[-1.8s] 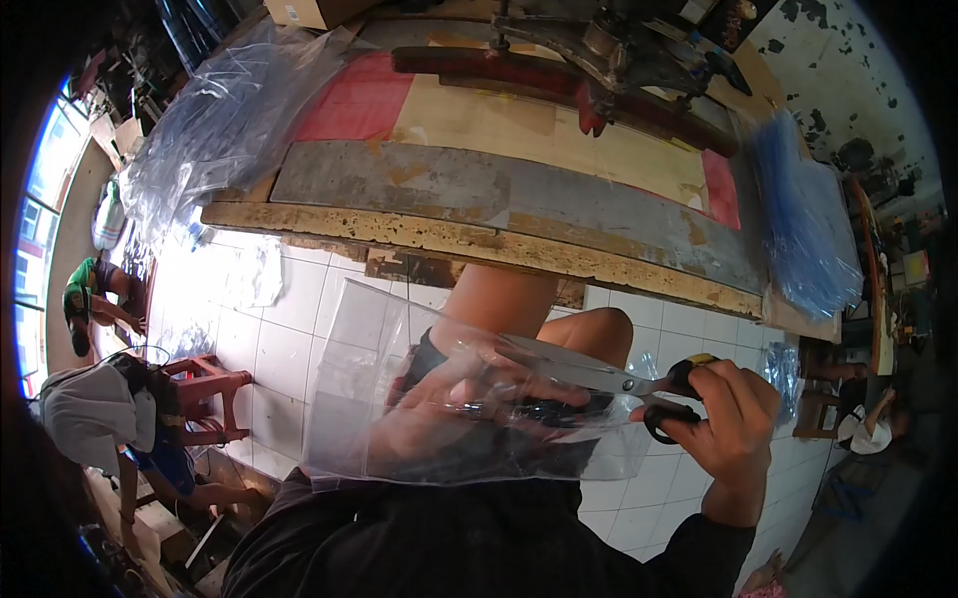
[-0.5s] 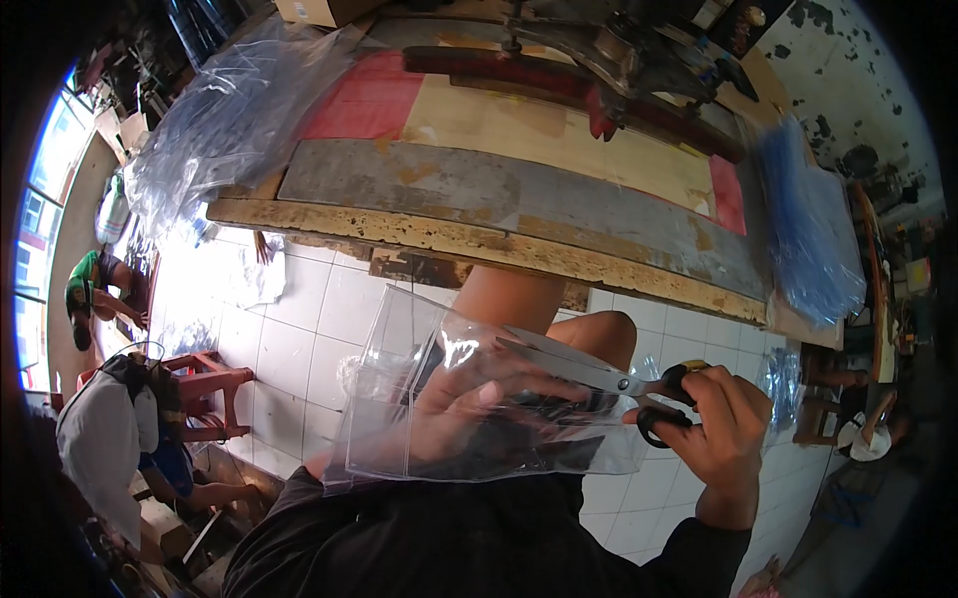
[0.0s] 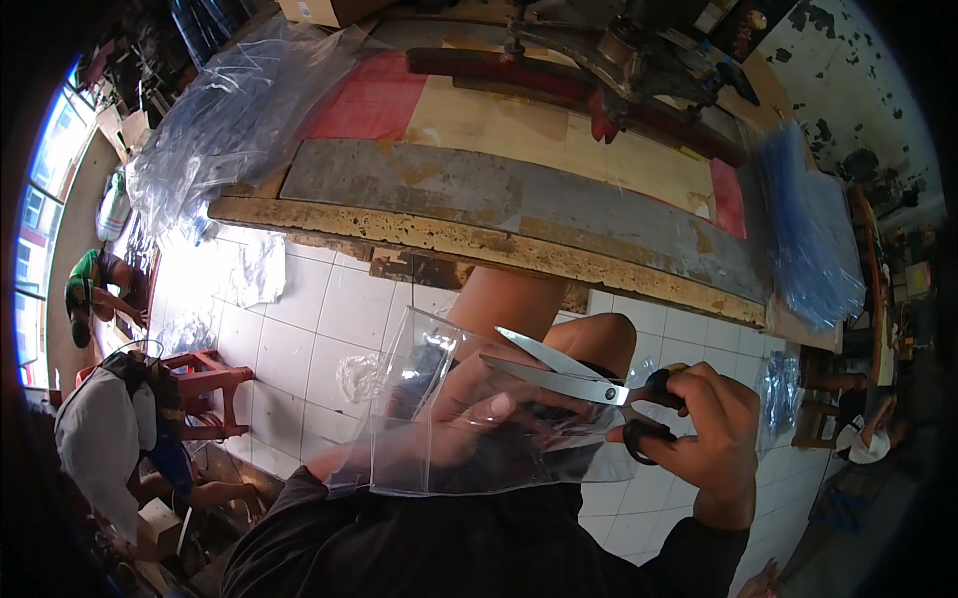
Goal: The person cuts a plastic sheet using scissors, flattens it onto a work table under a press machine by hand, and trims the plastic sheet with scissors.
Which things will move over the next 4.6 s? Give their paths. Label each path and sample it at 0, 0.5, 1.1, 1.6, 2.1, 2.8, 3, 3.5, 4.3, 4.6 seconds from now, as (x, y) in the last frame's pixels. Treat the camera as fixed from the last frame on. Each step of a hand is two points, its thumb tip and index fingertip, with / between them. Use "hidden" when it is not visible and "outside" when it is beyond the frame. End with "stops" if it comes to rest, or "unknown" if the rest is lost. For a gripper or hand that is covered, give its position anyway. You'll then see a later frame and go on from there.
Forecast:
black-handled scissors: (617, 393) (624, 391) (614, 399) (612, 379) (620, 378) (621, 379) (620, 380) (624, 374) stops
clear plastic sleeve: (491, 414) (493, 405) (499, 421) (505, 392) (522, 393) stops
left hand: (498, 395)/(546, 359) (442, 372)/(537, 345) (477, 378)/(555, 354) (473, 355)/(523, 350) (472, 333)/(529, 338) (485, 333)/(539, 334) (482, 333)/(538, 332) (478, 335)/(525, 338) (485, 343)/(534, 347) (495, 341)/(546, 345)
right hand: (626, 435)/(672, 391) (638, 429)/(675, 392) (634, 434)/(661, 400) (617, 415)/(659, 390) (613, 423)/(668, 378) (617, 420)/(669, 386) (614, 419)/(669, 385) (639, 413)/(673, 388) (638, 408)/(673, 383) (645, 404)/(673, 385)

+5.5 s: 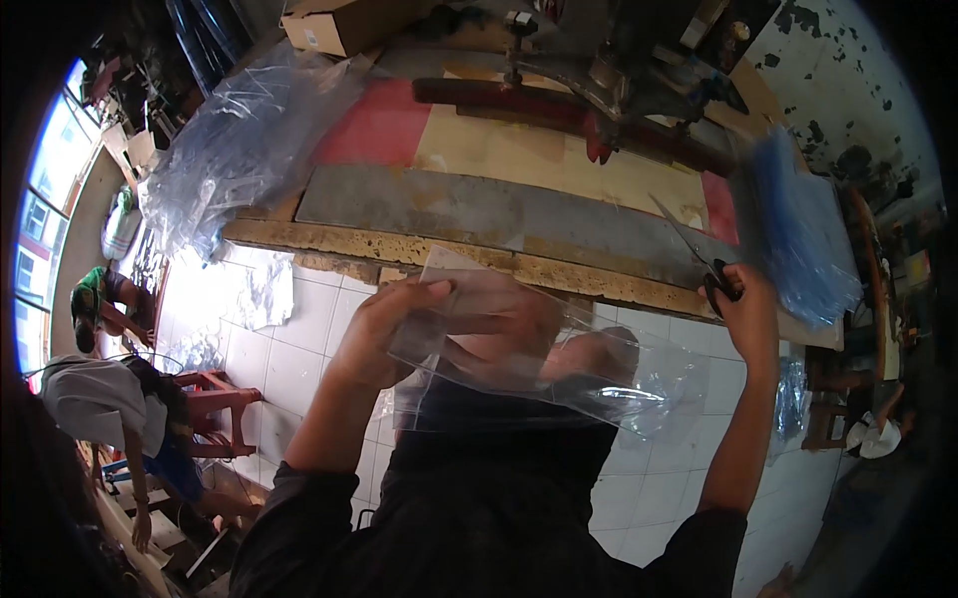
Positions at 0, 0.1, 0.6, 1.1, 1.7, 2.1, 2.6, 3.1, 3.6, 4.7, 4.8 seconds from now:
clear plastic sleeve: (539, 356) (537, 350) (555, 330) (613, 351) (598, 360) (588, 343) (607, 363) (623, 400) (859, 212) (813, 219) (812, 220)
left hand: (435, 287)/(484, 285) (419, 271)/(478, 274) (405, 255)/(473, 247) (401, 387)/(428, 237) (419, 243)/(436, 236) (430, 226)/(443, 226) (538, 287)/(537, 268) (576, 269)/(584, 298) (549, 215)/(551, 226) (560, 225)/(561, 232) (560, 225)/(562, 231)
right hand: (715, 291)/(721, 276) (721, 282)/(728, 269) (710, 401)/(712, 316) (718, 410)/(745, 348) (752, 338)/(749, 315) (748, 310)/(752, 285) (669, 357)/(713, 288) (704, 394)/(717, 390) (920, 230)/(905, 234) (862, 220)/(855, 235) (858, 220)/(852, 236)

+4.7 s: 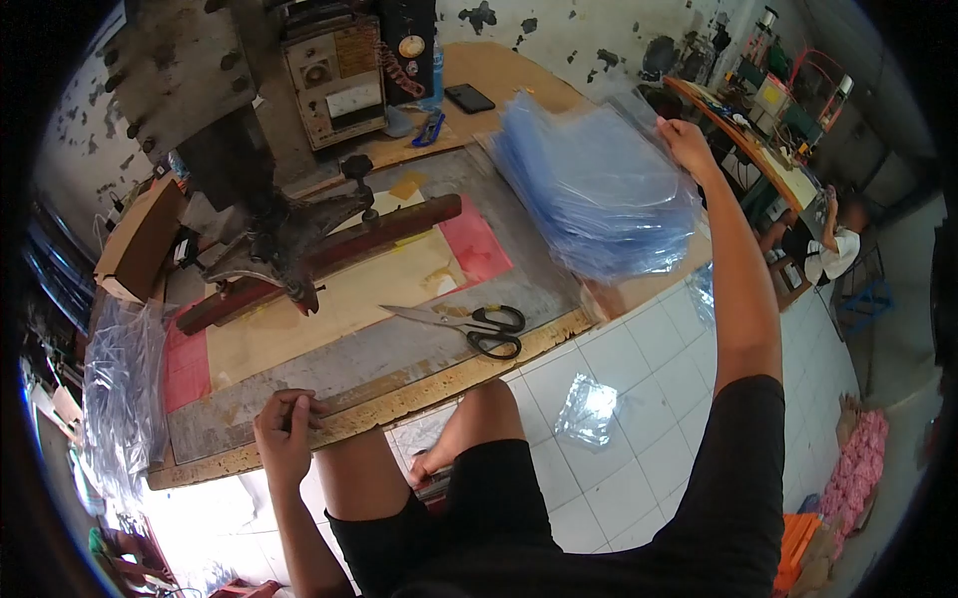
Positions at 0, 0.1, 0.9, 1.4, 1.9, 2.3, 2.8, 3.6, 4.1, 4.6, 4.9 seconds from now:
clear plastic sleeve: (602, 161) (601, 163) (592, 176) (581, 171) (580, 175) (581, 176) (584, 178) (577, 180) (582, 179) (584, 178) (593, 180)
left hand: (301, 395)/(310, 396) (302, 395)/(310, 396) (596, 196)/(576, 167) (625, 229)/(596, 190) (624, 242)/(589, 189) (625, 247)/(585, 186) (635, 238)/(581, 186) (629, 250)/(580, 191) (626, 255)/(577, 196) (623, 252)/(578, 197) (546, 351)/(520, 271)
right hand: (656, 119)/(660, 138) (652, 122)/(658, 141) (630, 152)/(632, 129) (637, 162)/(638, 140) (638, 168)/(639, 150) (634, 162)/(642, 153) (633, 169)/(643, 142) (588, 157)/(603, 135) (612, 163)/(635, 134) (611, 216)/(632, 189) (612, 211)/(635, 186)

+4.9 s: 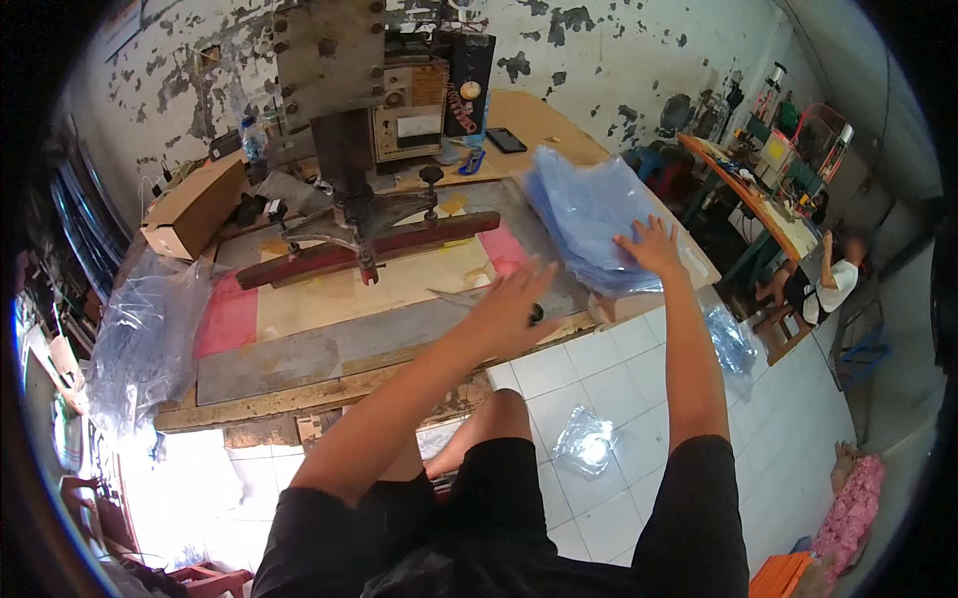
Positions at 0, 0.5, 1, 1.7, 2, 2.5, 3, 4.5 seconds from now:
clear plastic sleeve: hidden (148, 326) (146, 339) (128, 332) (223, 369) (353, 365) (367, 388) (369, 393)
left hand: (562, 323)/(546, 264) (196, 394)/(184, 369) (154, 343)/(128, 332) (96, 378)/(106, 365) (261, 433)/(242, 424) (310, 442)/(262, 401) (279, 403)/(284, 389) (300, 416)/(309, 382)
right hand: (617, 237)/(637, 219) (497, 331)/(502, 304) (499, 326)/(499, 303) (498, 327)/(500, 303) (445, 377)/(455, 347) (441, 427)/(432, 408) (471, 425)/(460, 405) (451, 402)/(500, 333)

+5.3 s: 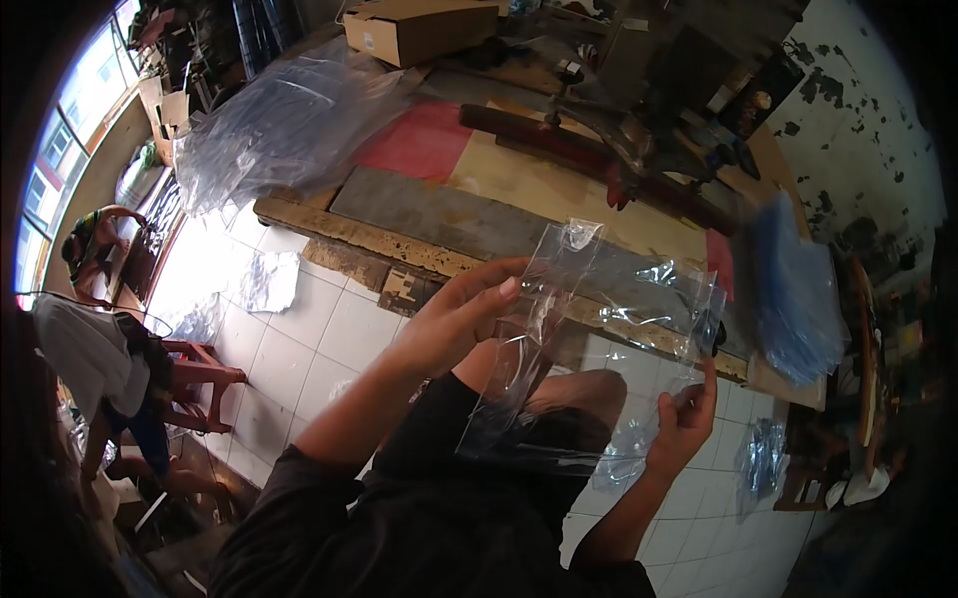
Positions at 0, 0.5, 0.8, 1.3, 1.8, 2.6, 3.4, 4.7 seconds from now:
clear plastic sleeve: (591, 351) (594, 348) (600, 327) (583, 398) (572, 392) (557, 362) (567, 277) (589, 272)
left hand: (506, 277)/(535, 263) (489, 272)/(523, 266) (528, 323)/(532, 281) (553, 340)/(553, 329) (484, 320)/(482, 299) (472, 268)/(474, 255) (506, 180)/(501, 168) (536, 225)/(534, 177)
right hand: (659, 395)/(709, 360) (665, 399)/(714, 365) (649, 402)/(698, 376) (679, 400)/(736, 307) (738, 342)/(726, 334) (736, 310)/(723, 315) (663, 237)/(682, 233) (659, 259)/(670, 233)

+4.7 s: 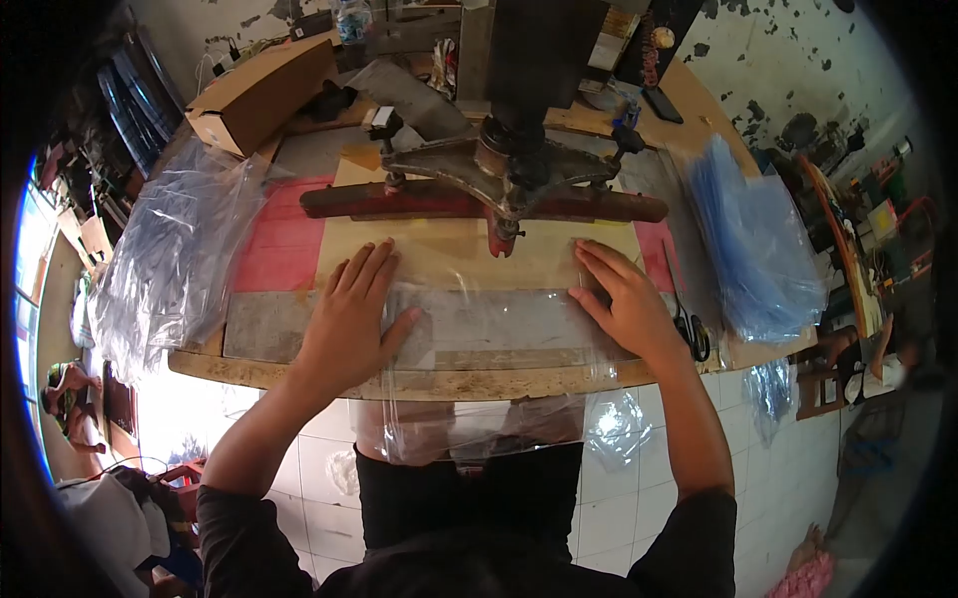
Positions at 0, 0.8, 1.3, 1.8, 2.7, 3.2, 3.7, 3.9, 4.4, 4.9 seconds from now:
clear plastic sleeve: (491, 344) (501, 311) (495, 310) (490, 313) (476, 318) (483, 316) (489, 318) (490, 317) (503, 316) (500, 321)
left hand: (412, 314)/(392, 256) (407, 277)/(405, 231) (405, 272)/(403, 230) (405, 272)/(400, 233) (406, 271)/(397, 236) (408, 274)/(400, 236) (434, 282)/(446, 237) stops
right hand: (575, 293)/(583, 252) (579, 273)/(592, 235) (580, 272)/(591, 234) (579, 270)/(590, 233) (580, 271)/(587, 232) (579, 270)/(587, 232) (578, 268)/(586, 232) (578, 268)/(583, 233) (575, 269)/(583, 233) (577, 271)/(588, 240)

